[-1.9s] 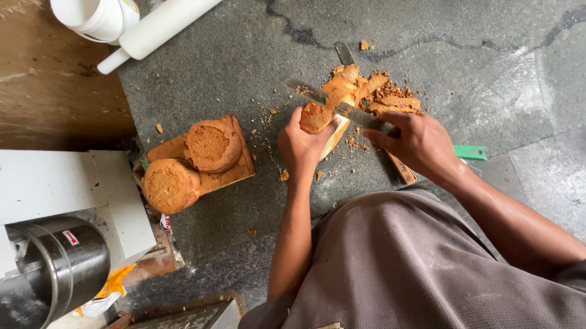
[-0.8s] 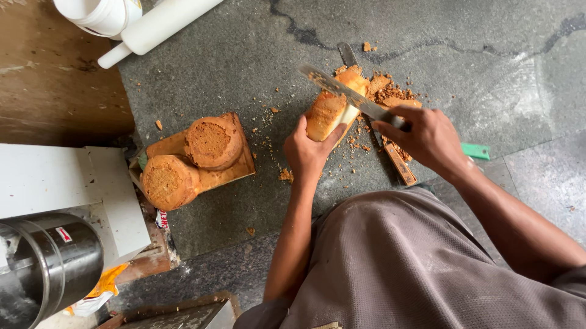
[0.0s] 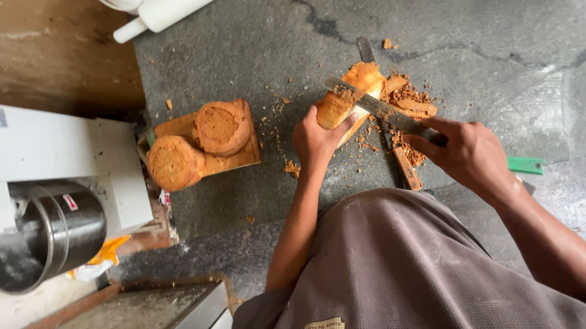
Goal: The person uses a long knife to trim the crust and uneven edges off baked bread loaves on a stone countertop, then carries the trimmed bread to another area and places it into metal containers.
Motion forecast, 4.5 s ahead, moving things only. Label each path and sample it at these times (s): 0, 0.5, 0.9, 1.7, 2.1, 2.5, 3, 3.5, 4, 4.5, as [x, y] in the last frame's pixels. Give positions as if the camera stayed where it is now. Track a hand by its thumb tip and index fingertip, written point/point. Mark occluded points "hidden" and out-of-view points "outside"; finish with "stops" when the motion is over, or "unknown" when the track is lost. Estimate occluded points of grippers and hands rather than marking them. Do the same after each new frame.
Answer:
large round pale sponge cake: [350, 102] [353, 100] [348, 102] [339, 122] [334, 128] [272, 166] [212, 226] [246, 195] [316, 137] [318, 134]
long serrated knife: [380, 110] [373, 114] [390, 110] [427, 91] [409, 83] [365, 109] [270, 160] [347, 118] [382, 105] [383, 101]
left hand: [357, 117]/[328, 115] [360, 118]/[332, 117] [355, 114]/[328, 116] [347, 138]/[312, 107] [342, 140]/[315, 116] [242, 185]/[243, 167] [178, 261]/[184, 227] [208, 222]/[221, 197] [295, 136]/[294, 128] [319, 107]/[292, 98]
right hand: [409, 141]/[416, 128] [405, 144]/[413, 131] [423, 145]/[431, 129] [440, 143]/[460, 114] [425, 131]/[422, 124] [379, 139]/[381, 139] [272, 176]/[279, 171] [343, 132]/[349, 120] [381, 119]/[388, 111] [379, 120]/[387, 113]

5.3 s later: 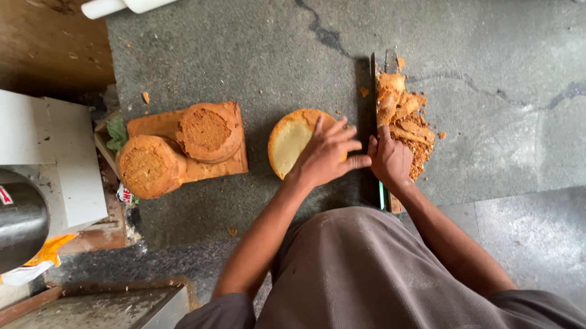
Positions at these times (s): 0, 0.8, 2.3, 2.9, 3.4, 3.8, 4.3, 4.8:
large round pale sponge cake: [305, 144] [310, 149] [307, 147] [307, 147] [322, 151] [275, 62] [220, 58] [220, 58]
long serrated knife: [375, 121] [373, 123] [372, 121] [369, 123] [370, 127] [371, 122] [371, 118] [350, 118]
left hand: [365, 167]/[356, 148] [313, 141]/[290, 117] [324, 152]/[304, 124] [284, 152]/[271, 149] [312, 152]/[288, 143] [252, 62]/[230, 62] [216, 110]/[186, 110] [220, 106]/[183, 103]
right hand: [372, 138]/[380, 132] [370, 138]/[378, 132] [369, 140]/[376, 133] [368, 142]/[376, 137] [366, 143]/[374, 137] [368, 141]/[376, 135] [367, 142]/[373, 136] [351, 141]/[358, 132]

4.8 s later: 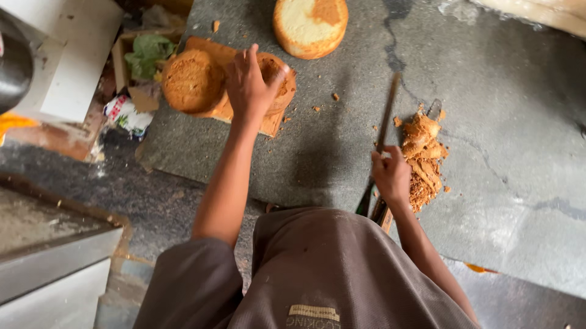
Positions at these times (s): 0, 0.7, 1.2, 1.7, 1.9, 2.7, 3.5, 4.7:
long serrated knife: [384, 135] [285, 123] [386, 158] [412, 130] [379, 142] [379, 148] [369, 134] [390, 156]
small round brown cake: [269, 82] [268, 79] [268, 81] [355, 132] [351, 135] [350, 134] [347, 132] [352, 134]
left hand: [287, 65]/[255, 45] [290, 101]/[270, 53] [289, 103]/[267, 53] [361, 161]/[364, 106] [348, 144]/[331, 108] [342, 134]/[331, 111] stops
right hand: [376, 154]/[384, 150] [276, 137]/[287, 128] [377, 168]/[388, 163] [411, 166]/[414, 156] [391, 174]/[396, 164] [389, 173]/[386, 182] [376, 161]/[374, 169] [408, 176]/[406, 179]

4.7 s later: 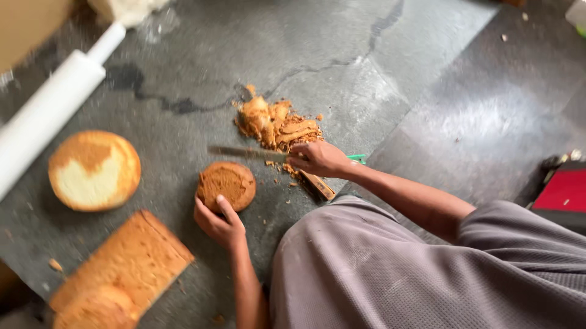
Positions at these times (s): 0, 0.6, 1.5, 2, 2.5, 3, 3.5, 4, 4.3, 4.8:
long serrated knife: [267, 155] [280, 156] [264, 141] [263, 142] [260, 144] [260, 150] [260, 149] [261, 149] [249, 140] [239, 161]
right hand: [287, 158]/[292, 156] [301, 170]/[305, 166] [453, 25]/[431, 35] [292, 189]/[292, 166] [308, 163]/[287, 147] [295, 172]/[294, 160] [295, 173]/[297, 163] [288, 171]/[288, 163] [282, 171]/[288, 171] [266, 176]/[277, 185]

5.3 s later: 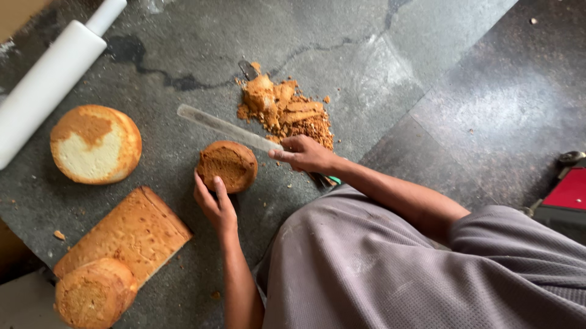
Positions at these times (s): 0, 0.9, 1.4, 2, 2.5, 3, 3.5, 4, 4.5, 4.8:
long serrated knife: [245, 137] [254, 138] [252, 141] [255, 144] [248, 144] [238, 150] [236, 150] [236, 150] [246, 151] [258, 154]
left hand: [217, 181]/[194, 171] [215, 180]/[197, 171] [216, 180]/[197, 169] [209, 181]/[198, 167] [215, 178]/[201, 166] [206, 177]/[185, 170] [147, 119]/[158, 97] [183, 171]/[172, 161] [215, 178]/[197, 169] [215, 178]/[197, 169]
right hand: [271, 155]/[283, 163] [278, 154]/[295, 162] [277, 156]/[294, 159] [279, 159]/[298, 168] [271, 161]/[292, 168] [256, 159]/[271, 166] [256, 161]/[266, 163] [256, 162]/[281, 171] [272, 165]/[291, 173] [284, 169]/[302, 175]

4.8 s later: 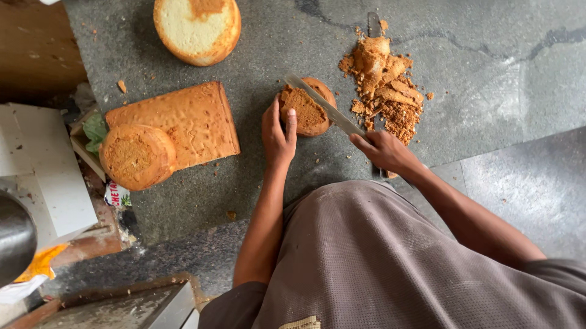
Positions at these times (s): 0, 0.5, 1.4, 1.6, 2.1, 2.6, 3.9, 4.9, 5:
long serrated knife: [334, 113] [341, 125] [319, 117] [336, 133] [353, 119] [384, 104] [356, 94] [338, 113] [332, 107]
small round brown cake: [308, 106] [306, 108] [308, 105] [310, 106] [307, 107] [309, 108] [314, 124] [309, 129] [310, 129]
left hand: [292, 112]/[278, 95] [291, 113]/[275, 96] [292, 111]/[276, 97] [292, 111]/[278, 95] [271, 101]/[269, 91] [376, 146]/[366, 125] [319, 143]/[299, 115] [296, 136]/[278, 121] [298, 128]/[280, 116]
right hand: [354, 140]/[363, 155] [356, 146]/[366, 161] [337, 136]/[350, 151] [358, 153]/[372, 167] [368, 138]/[372, 156] [398, 122]/[404, 128] [373, 125]/[382, 147] [358, 134]/[371, 151] [352, 129]/[365, 145]

